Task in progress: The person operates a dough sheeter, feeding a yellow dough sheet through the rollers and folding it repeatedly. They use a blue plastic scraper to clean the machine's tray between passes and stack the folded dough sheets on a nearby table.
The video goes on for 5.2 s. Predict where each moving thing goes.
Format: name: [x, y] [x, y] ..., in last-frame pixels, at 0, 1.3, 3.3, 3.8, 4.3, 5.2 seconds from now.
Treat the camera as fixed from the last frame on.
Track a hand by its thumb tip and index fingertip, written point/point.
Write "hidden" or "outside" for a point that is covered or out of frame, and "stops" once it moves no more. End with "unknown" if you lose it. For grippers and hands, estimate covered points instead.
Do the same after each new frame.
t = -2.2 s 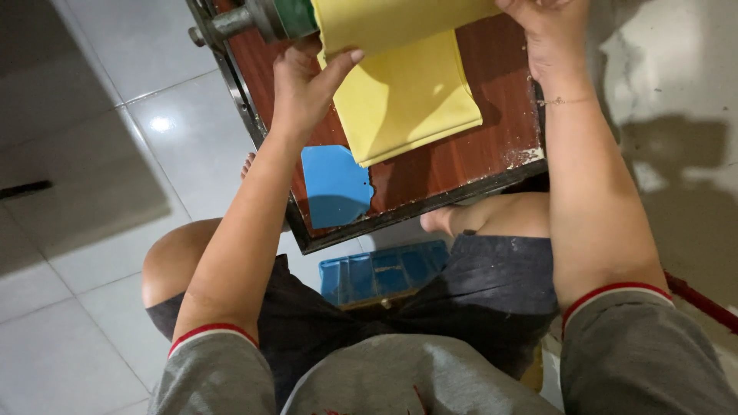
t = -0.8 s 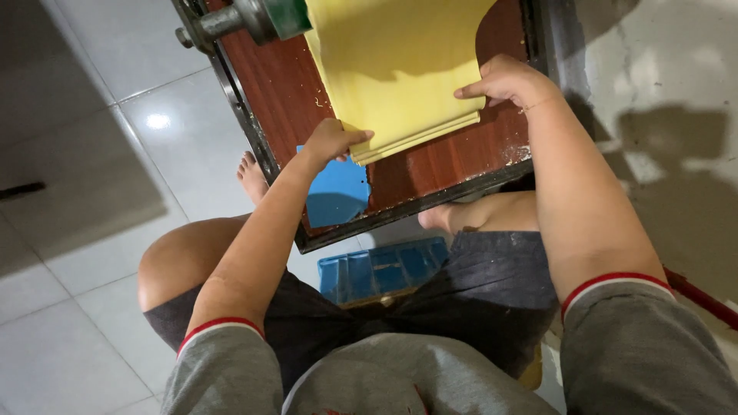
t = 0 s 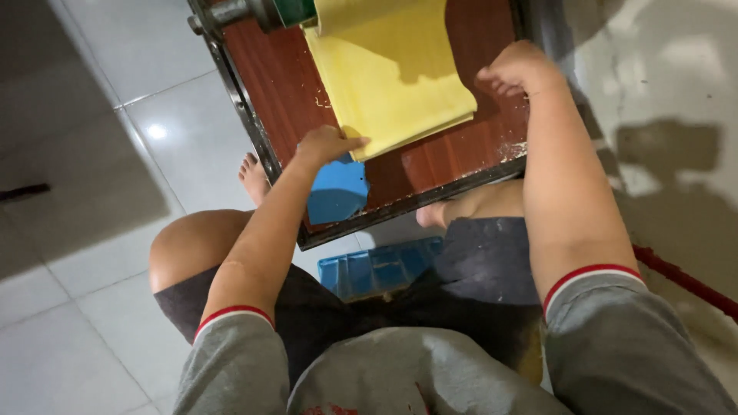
yellow dough sheet: [390, 71] [429, 144] hidden hidden hidden hidden
left hand: [365, 141]/[341, 157] [356, 96]/[342, 103] unknown
right hand: [477, 75]/[488, 81] [432, 78]/[449, 72] unknown

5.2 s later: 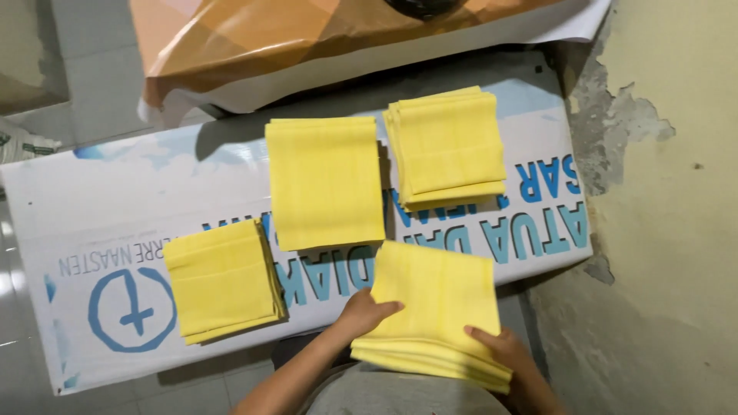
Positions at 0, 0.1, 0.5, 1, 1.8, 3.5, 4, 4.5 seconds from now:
yellow dough sheet: [436, 311] [462, 290] [483, 146] [452, 147] [470, 141] hidden hidden hidden
left hand: [402, 303]/[376, 288] [430, 280]/[395, 263] [446, 169]/[417, 156] [420, 199]/[401, 175] outside outside unknown
right hand: [467, 330]/[465, 331] [499, 312]/[500, 316] [516, 181]/[531, 170] [480, 170]/[503, 163] [429, 313]/[437, 309] outside outside outside

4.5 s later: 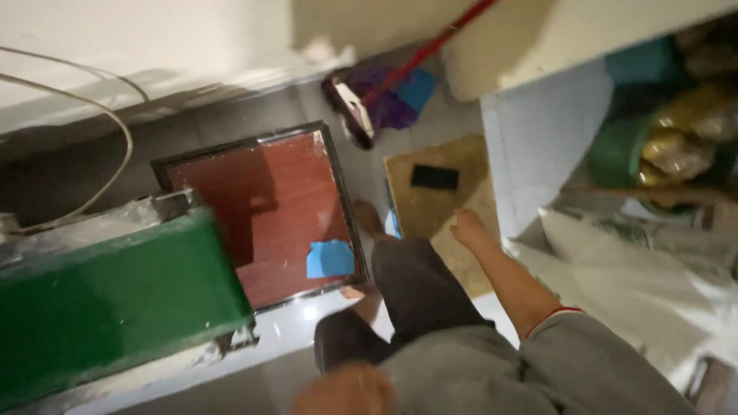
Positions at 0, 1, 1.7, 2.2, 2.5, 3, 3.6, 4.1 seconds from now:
blue plastic scraper: [330, 259] [330, 259] [330, 259] [330, 259] [330, 259] [328, 254] [328, 256] [305, 239]
left hand: [381, 396]/[391, 399] [328, 275]/[318, 271] [378, 316]/[373, 322] [328, 290]/[319, 293] [331, 251]/[324, 265] [341, 252]/[340, 263] [340, 246]/[336, 264] [316, 245]/[307, 250]
right hand: [450, 226]/[454, 213] [449, 178]/[447, 154] [439, 232]/[416, 200] [353, 238]/[334, 222] [343, 234]/[329, 226] [334, 226]/[321, 219] [333, 220]/[323, 211] [323, 225]/[307, 209]

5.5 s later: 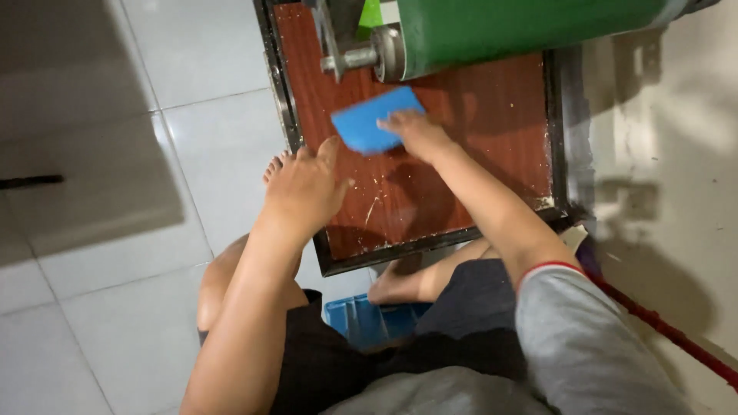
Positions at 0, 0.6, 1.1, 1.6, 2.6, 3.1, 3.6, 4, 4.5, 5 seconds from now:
blue plastic scraper: [375, 120] [519, 112] [384, 167] [414, 137] [472, 79] [402, 167] [387, 183] [435, 161] [410, 175] [429, 193]
left hand: [348, 182]/[331, 144] [346, 185]/[331, 149] [346, 186]/[331, 148] [345, 185]/[325, 149] [340, 184]/[322, 163] [334, 173]/[316, 149] [339, 175]/[321, 154] [321, 184]/[304, 171] [342, 214]/[334, 182] [382, 214]/[359, 173]
right hand: [409, 131]/[381, 126] [513, 150]/[518, 147] [401, 200]/[405, 195] [436, 79]/[428, 60] [477, 110]/[481, 102] [431, 180]/[430, 171] [391, 205]/[395, 194] [439, 190]/[442, 173] [425, 210]/[418, 196] [431, 209]/[442, 198]

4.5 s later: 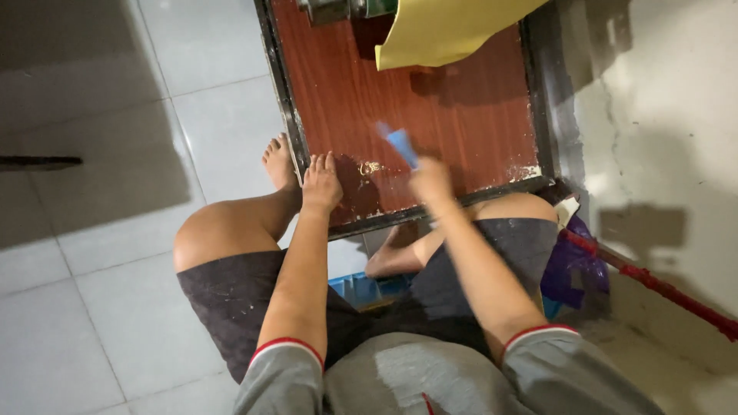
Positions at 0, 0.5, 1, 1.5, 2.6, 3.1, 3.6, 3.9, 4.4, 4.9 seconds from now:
yellow dough sheet: [447, 30] [447, 30] [447, 30] [447, 30] [447, 30] [447, 30] [447, 30] [447, 30] [447, 30] [422, 42]
blue plastic scraper: [399, 145] [421, 168] [391, 171] [432, 157] [470, 153] [463, 163] [459, 150] [442, 105] [373, 179] [343, 188]
left hand: [335, 183]/[328, 154] [373, 182]/[351, 144] [393, 184]/[369, 147] [376, 140]/[366, 137] [354, 159]/[354, 161] [356, 159]/[355, 160] [356, 155]/[357, 158] [356, 155]/[358, 158] [318, 113]/[319, 111] [376, 139]/[365, 142]
right hand: [415, 179]/[408, 166] [422, 182]/[433, 172] [387, 192]/[392, 178] [430, 174]/[438, 162] [471, 170]/[474, 165] [463, 180]/[463, 181] [457, 160]/[461, 165] [441, 107]/[449, 110] [385, 186]/[391, 175] [459, 110]/[471, 114]

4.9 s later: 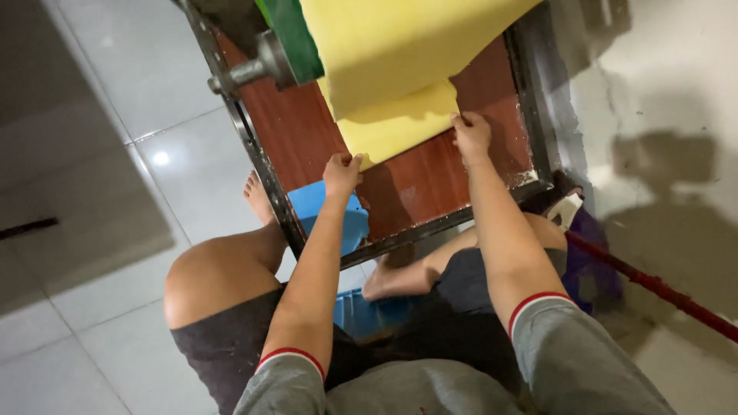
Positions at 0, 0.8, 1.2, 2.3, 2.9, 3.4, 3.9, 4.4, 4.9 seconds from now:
yellow dough sheet: [394, 75] [408, 70] [400, 71] [418, 71] [426, 51] [411, 66] [402, 70] [397, 65] [404, 67]
left hand: [364, 159]/[353, 161] [362, 152]/[350, 143] [370, 160]/[361, 169] [358, 94]/[329, 62] [360, 80]/[361, 78] [362, 100]/[357, 104] [371, 141]/[346, 135] [371, 163]/[351, 163] [349, 104]/[303, 79]
right hand: [450, 114]/[463, 115] [456, 111]/[466, 101] [448, 120]/[459, 121] [478, 41]/outside [503, 22]/[511, 10] [471, 68]/[471, 60] [448, 95]/[462, 90] [448, 118]/[460, 121] [476, 62]/[508, 18]

